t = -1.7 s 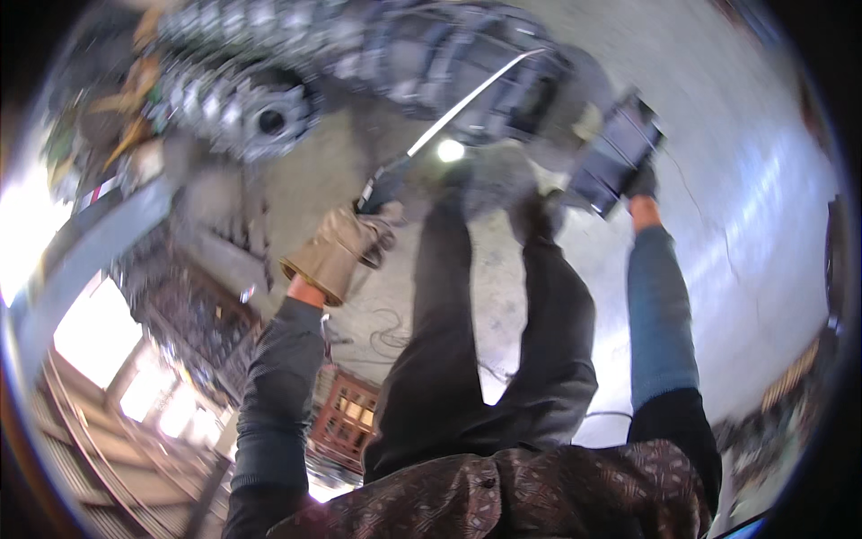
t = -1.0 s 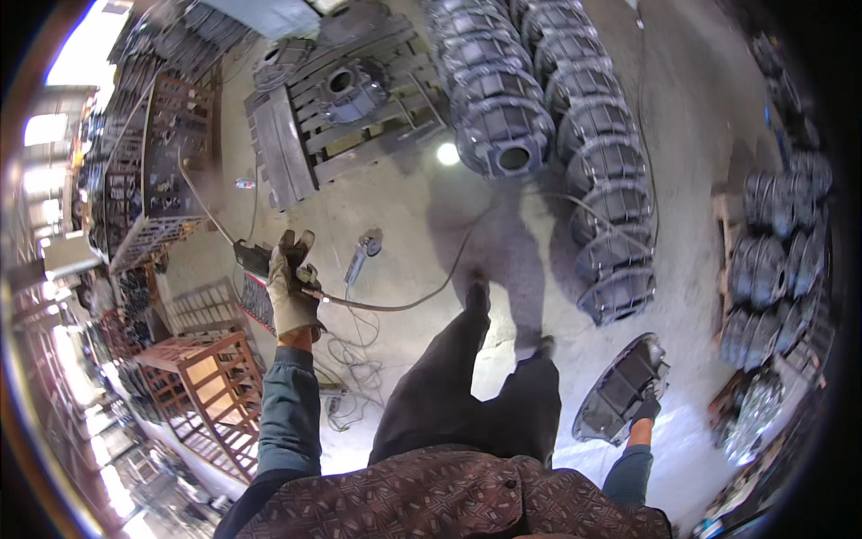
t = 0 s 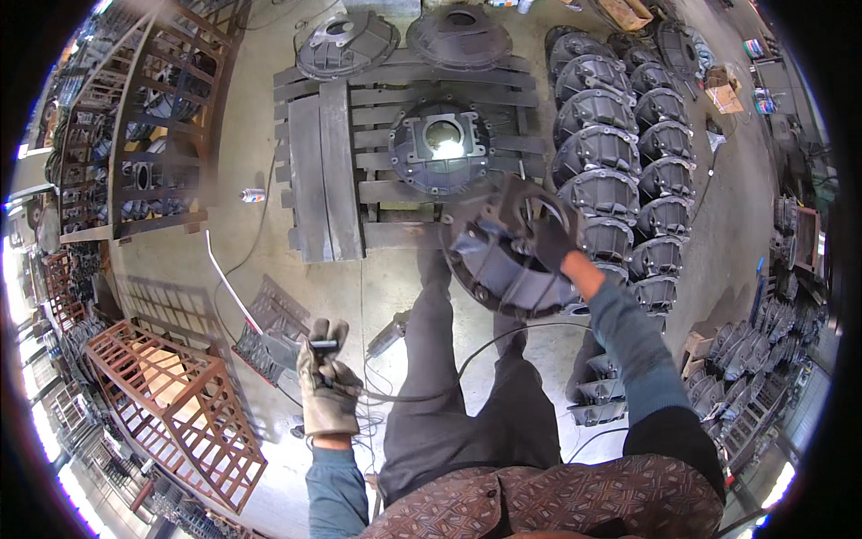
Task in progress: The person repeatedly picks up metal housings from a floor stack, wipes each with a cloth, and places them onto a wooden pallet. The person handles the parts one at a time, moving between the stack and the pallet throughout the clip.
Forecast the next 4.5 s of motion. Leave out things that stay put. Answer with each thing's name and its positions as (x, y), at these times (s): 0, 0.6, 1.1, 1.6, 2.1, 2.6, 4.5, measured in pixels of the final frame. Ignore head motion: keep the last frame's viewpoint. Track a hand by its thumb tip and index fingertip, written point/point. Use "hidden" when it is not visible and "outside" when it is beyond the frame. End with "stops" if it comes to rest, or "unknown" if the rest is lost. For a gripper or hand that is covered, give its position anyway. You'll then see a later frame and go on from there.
air blow gun with long metal nozzle and hose: (280, 349) (284, 317) (433, 192) (619, 374) (625, 420) (614, 421) (638, 408)
gray metal bell housing: (509, 248) (442, 143) stops
left hand: (307, 347)/(322, 327) (309, 315)/(320, 308) (481, 231)/(475, 225) (614, 379)/(613, 366) (631, 419)/(631, 410) (622, 422)/(623, 412) (645, 416)/(650, 406)
right hand: (519, 245)/(529, 230) (433, 157)/(439, 150) (509, 324)/(512, 324) (524, 443)/(522, 439) (524, 464)/(519, 460) (544, 480)/(541, 475) (526, 486)/(523, 482)

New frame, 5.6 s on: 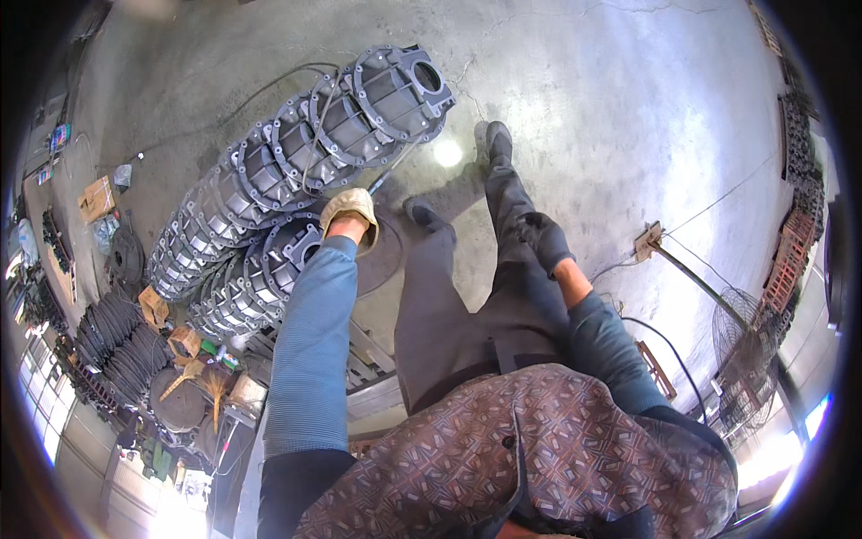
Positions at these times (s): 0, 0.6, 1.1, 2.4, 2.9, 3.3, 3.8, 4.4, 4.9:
air blow gun with long metal nozzle and hose: (376, 186) (335, 233) (400, 261) (362, 391) (400, 462) (419, 449) (437, 439) (384, 416) (319, 381)
gray metal bell housing: (404, 94) (404, 94) (407, 87) (346, 292) (310, 336) (317, 386) (319, 379) stops
left hand: (362, 200)/(359, 201) (339, 244)/(335, 250) (406, 265)/(402, 272) (369, 392)/(365, 384) (390, 455)/(390, 448) (408, 442)/(411, 434) (426, 433)/(430, 422) (377, 408)/(376, 402) (316, 386)/(324, 373)
right hand: (521, 222)/(523, 214) (449, 127)/(452, 128) (419, 61)/(424, 71) (319, 256)/(325, 247) (285, 324)/(289, 308) (313, 378)/(303, 370) (327, 375)/(322, 370) (350, 329)/(350, 320) (436, 269)/(442, 264)

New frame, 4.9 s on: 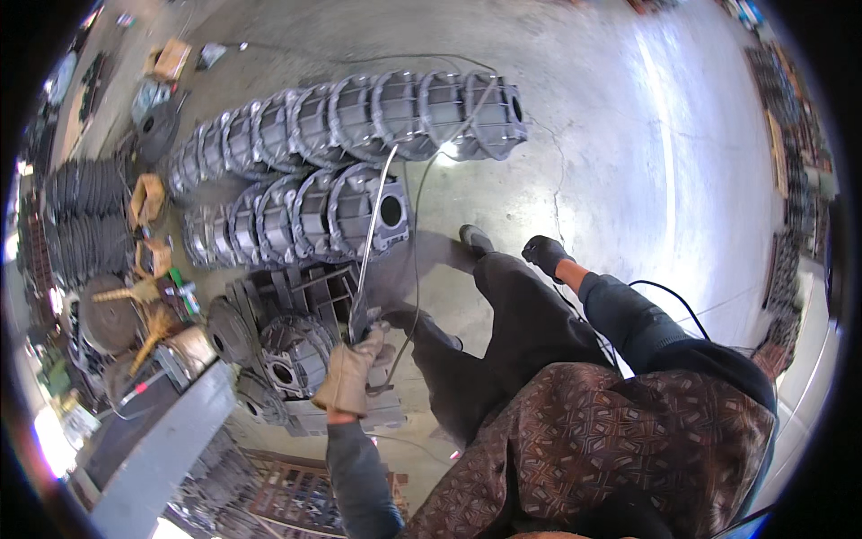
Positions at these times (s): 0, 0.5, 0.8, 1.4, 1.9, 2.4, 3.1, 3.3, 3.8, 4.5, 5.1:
air blow gun with long metal nozzle and hose: (358, 323) (443, 165) (446, 145) (424, 79) (474, 70) (487, 99) (508, 101) (496, 109) (528, 110) (404, 207) (460, 286)
gray metal bell housing: (490, 117) (490, 117) (490, 117) (490, 117) (490, 117) (490, 117) (490, 117) (490, 117) (490, 117) (490, 117) (504, 131)
left hand: (353, 328)/(368, 318) (437, 189)/(427, 187) (439, 148)/(429, 153) (419, 82)/(406, 84) (475, 67)/(457, 68) (489, 95)/(473, 96) (509, 99)/(494, 93) (501, 121)/(483, 118) (524, 108)/(512, 107) (414, 211)/(399, 219) (471, 296)/(463, 299)
right hand: (524, 253)/(527, 252) (573, 262)/(571, 263) (592, 248)/(588, 248) (614, 215)/(610, 214) (628, 229)/(623, 230) (629, 228)/(623, 228) (631, 235)/(625, 236) (630, 242)/(624, 243) (625, 225)/(620, 226) (524, 155)/(521, 156) (515, 114)/(514, 128)

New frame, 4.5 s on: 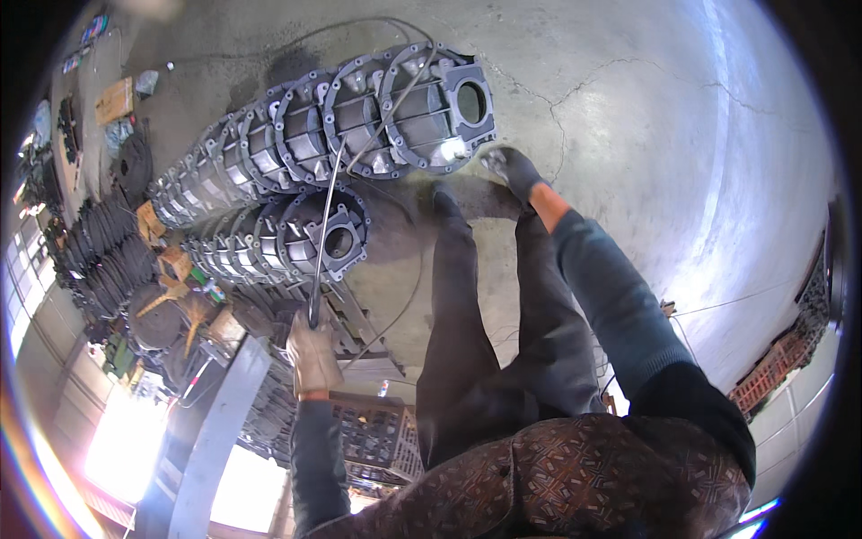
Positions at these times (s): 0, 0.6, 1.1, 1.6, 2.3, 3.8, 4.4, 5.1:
air blow gun with long metal nozzle and hose: (315, 307) (389, 351) (401, 373) (374, 407) (346, 494) (345, 456) (316, 393) (127, 520)
gray metal bell housing: (438, 108) (461, 125) (485, 238) (418, 331) (311, 325) (298, 352) stops
left hand: (322, 314)/(313, 318) (395, 368)/(391, 363) (405, 394)/(408, 393) (374, 415)/(379, 415) (339, 486)/(337, 476) (343, 448)/(341, 438) (325, 403)/(325, 386) (117, 431)/(105, 425)
right hand: (486, 163)/(488, 154) (480, 92)/(485, 103) (515, 212)/(501, 197) (418, 303)/(418, 278) (294, 312)/(288, 298) (344, 364)/(348, 355) (489, 325)/(488, 317) (525, 321)/(523, 319)

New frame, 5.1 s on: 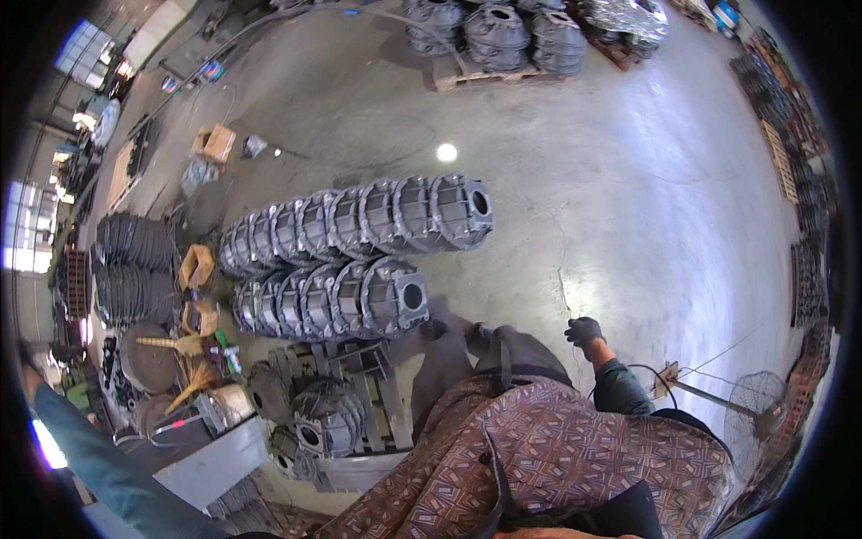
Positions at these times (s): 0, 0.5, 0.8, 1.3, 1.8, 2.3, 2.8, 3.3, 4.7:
air blow gun with long metal nozzle and hose: hidden (165, 288) (350, 212) (372, 131) (399, 169) (420, 198) (437, 186) (439, 188) (447, 199)
left hand: (142, 277)/(132, 263) (175, 290)/(161, 279) (340, 231)/(345, 201) (345, 131)/(351, 128) outside (409, 207)/(406, 209) (431, 189)/(424, 193) (437, 188)/(429, 190) (435, 196)/(427, 196)
right hand: (567, 320)/(565, 325) (506, 243)/(508, 246) (509, 244)/(509, 246) (569, 216)/(565, 221) (571, 212)/(565, 216) (551, 251)/(546, 255) (561, 256)/(556, 260) (569, 264)/(565, 270) (556, 292)/(551, 297)

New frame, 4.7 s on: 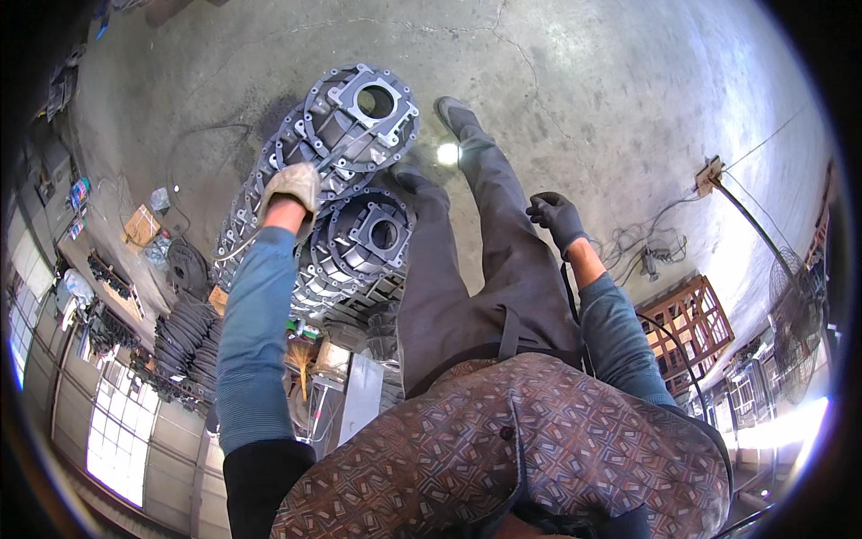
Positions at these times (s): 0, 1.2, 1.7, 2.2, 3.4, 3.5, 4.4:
air blow gun with long metal nozzle and hose: (327, 162) (278, 196) (290, 222) (289, 96) (326, 221) (316, 236) (407, 403)
gray metal bell housing: (362, 116) (362, 116) (362, 116) (362, 116) (362, 116) (362, 116) (385, 137)
left hand: (311, 181)/(305, 180) (273, 211)/(273, 211) (287, 232)/(286, 234) (290, 105)/(282, 104) (313, 246)/(312, 245) (309, 258)/(308, 257) (399, 380)/(402, 370)
right hand: (536, 199)/(532, 200) (508, 220)/(507, 218) (512, 193)/(512, 188) (558, 166)/(554, 167) (472, 158)/(470, 158) (449, 149)/(446, 149) (375, 100)/(387, 101)

